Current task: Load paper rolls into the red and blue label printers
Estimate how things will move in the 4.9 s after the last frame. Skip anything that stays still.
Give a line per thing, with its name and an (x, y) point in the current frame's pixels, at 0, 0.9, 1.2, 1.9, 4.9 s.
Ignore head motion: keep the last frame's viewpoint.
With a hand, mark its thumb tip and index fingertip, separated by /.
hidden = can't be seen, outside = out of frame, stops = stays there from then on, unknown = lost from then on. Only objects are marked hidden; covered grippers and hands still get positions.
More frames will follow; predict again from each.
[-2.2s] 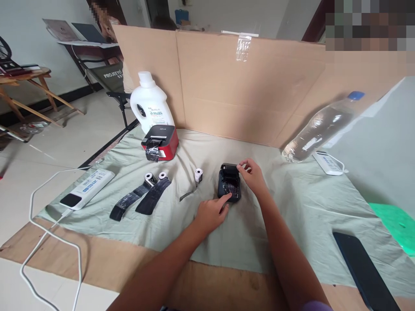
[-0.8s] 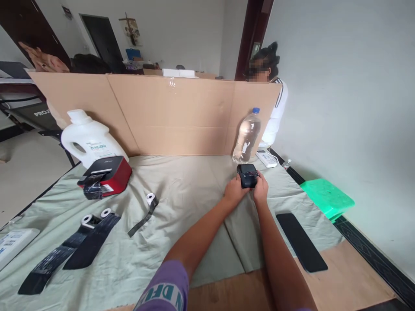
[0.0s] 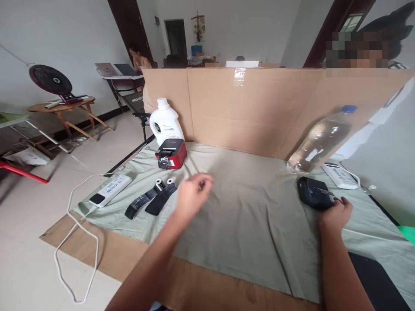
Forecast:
red and black label printer: (171, 154) (171, 154) (171, 154) (171, 154) (234, 189)
black paper roll with glossy tail: (158, 186) (183, 183) (224, 198) (241, 198) (186, 176)
left hand: (207, 181)/(212, 181) (188, 186)/(182, 177) (226, 212)/(229, 203) (231, 220)/(228, 201) (218, 187)/(220, 180)
right hand: (336, 201)/(336, 193) (263, 185)/(258, 182) (221, 206)/(220, 192) (239, 191)/(241, 185) (231, 204)/(251, 183)

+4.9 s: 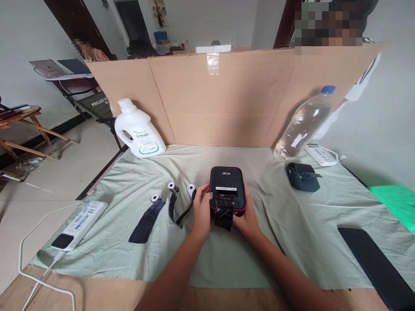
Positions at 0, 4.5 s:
left hand: (211, 195)/(211, 186) (207, 191)/(202, 176)
right hand: (227, 209)/(244, 183) (262, 157)/(256, 148)

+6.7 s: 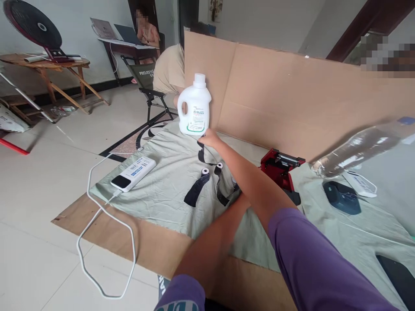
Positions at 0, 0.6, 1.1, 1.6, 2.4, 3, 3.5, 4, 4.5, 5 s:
red and black label printer: (280, 173) (280, 176) (282, 180) (290, 191) stops
black paper roll with wide matte tail: (204, 175) (205, 175) (212, 173) (262, 173) (285, 172) stops
left hand: (265, 177)/(266, 172) (265, 179)/(266, 169) (267, 179)/(269, 168) (255, 164)/(261, 165) (288, 176)/(293, 168) (284, 184)/(270, 163) (294, 181)/(283, 176) (300, 179)/(292, 179) (293, 174)/(280, 181) (297, 175)/(288, 172)
right hand: (200, 142)/(201, 138) (211, 173)/(202, 172) (213, 177)/(213, 171) (271, 183)/(268, 172) (299, 179)/(288, 169) (293, 175)/(285, 170) (294, 168)/(285, 171) (294, 168)/(285, 169) (298, 167)/(288, 171) (299, 173)/(289, 177)

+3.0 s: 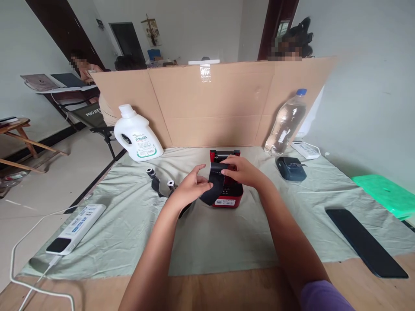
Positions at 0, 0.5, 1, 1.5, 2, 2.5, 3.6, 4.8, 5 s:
left hand: (213, 184)/(206, 166) (221, 178)/(218, 174) (221, 175)/(221, 176) (217, 171)/(212, 181) (217, 172)/(215, 170) (216, 168)/(217, 169) (221, 172)/(206, 155) (210, 176)/(208, 168) (212, 179)/(216, 173)
right hand: (222, 171)/(218, 168) (222, 164)/(220, 168) (220, 165)/(217, 167) (219, 164)/(217, 169) (219, 169)/(217, 175) (220, 173)/(212, 169) (223, 167)/(214, 164) (231, 177)/(225, 173) (230, 179)/(224, 175)

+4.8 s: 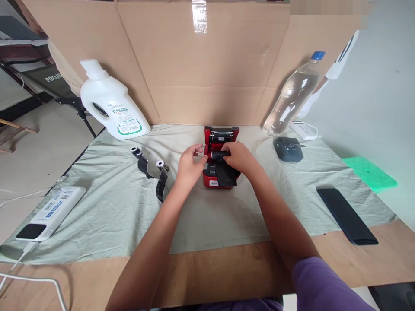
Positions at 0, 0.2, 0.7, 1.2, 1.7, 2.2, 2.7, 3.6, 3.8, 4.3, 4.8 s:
dark blue label printer: (288, 149) (288, 149) (288, 149) (288, 149) (288, 149) (288, 149) (288, 149) (288, 149) (288, 148) (256, 154) (229, 173)
red and black label printer: (220, 162) (220, 162) (221, 162) (221, 165) (222, 165) (176, 114) (150, 135) stops
black paper roll with wide matte tail: (220, 157) (218, 159) (223, 164) (223, 154) (223, 154) (180, 96) (150, 123) (149, 125) (149, 125) hidden hidden
black paper roll with twisted tail: (137, 153) (137, 153) (137, 153) (137, 153) (137, 153) (137, 153) (137, 153) (128, 156) (124, 161) (127, 168) (127, 168)
left hand: (205, 156)/(203, 147) (207, 159)/(212, 152) (212, 173)/(227, 172) (205, 160)/(207, 142) (206, 163)/(208, 157) (161, 112)/(167, 114) unknown
right hand: (228, 158)/(221, 153) (227, 159)/(220, 155) (237, 128)/(233, 128) (234, 160)/(235, 142) (231, 178)/(233, 155) (182, 137)/(192, 103) (156, 145)/(154, 128) unknown

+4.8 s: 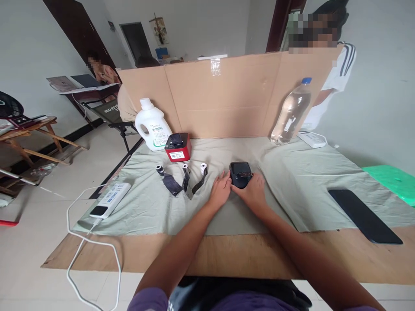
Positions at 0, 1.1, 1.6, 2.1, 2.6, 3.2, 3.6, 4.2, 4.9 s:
dark blue label printer: (241, 175) (237, 174) (237, 176) (237, 173) (238, 175) (232, 160) (232, 161) (232, 162) (245, 159)
black paper roll with twisted tail: (160, 171) (160, 171) (160, 171) (160, 171) (160, 171) (160, 171) (160, 171) (177, 154) (230, 153)
small black paper roll: hidden hidden hidden (238, 175) (235, 163) (195, 159) hidden hidden (200, 151)
right hand: (232, 183)/(249, 174) (230, 185)/(245, 168) (251, 166)/(244, 160) (242, 158)/(240, 162) (237, 159)/(237, 156) (192, 158)/(192, 155) (161, 164)/(166, 159) (174, 157)/(177, 151) (232, 149)/(230, 148)

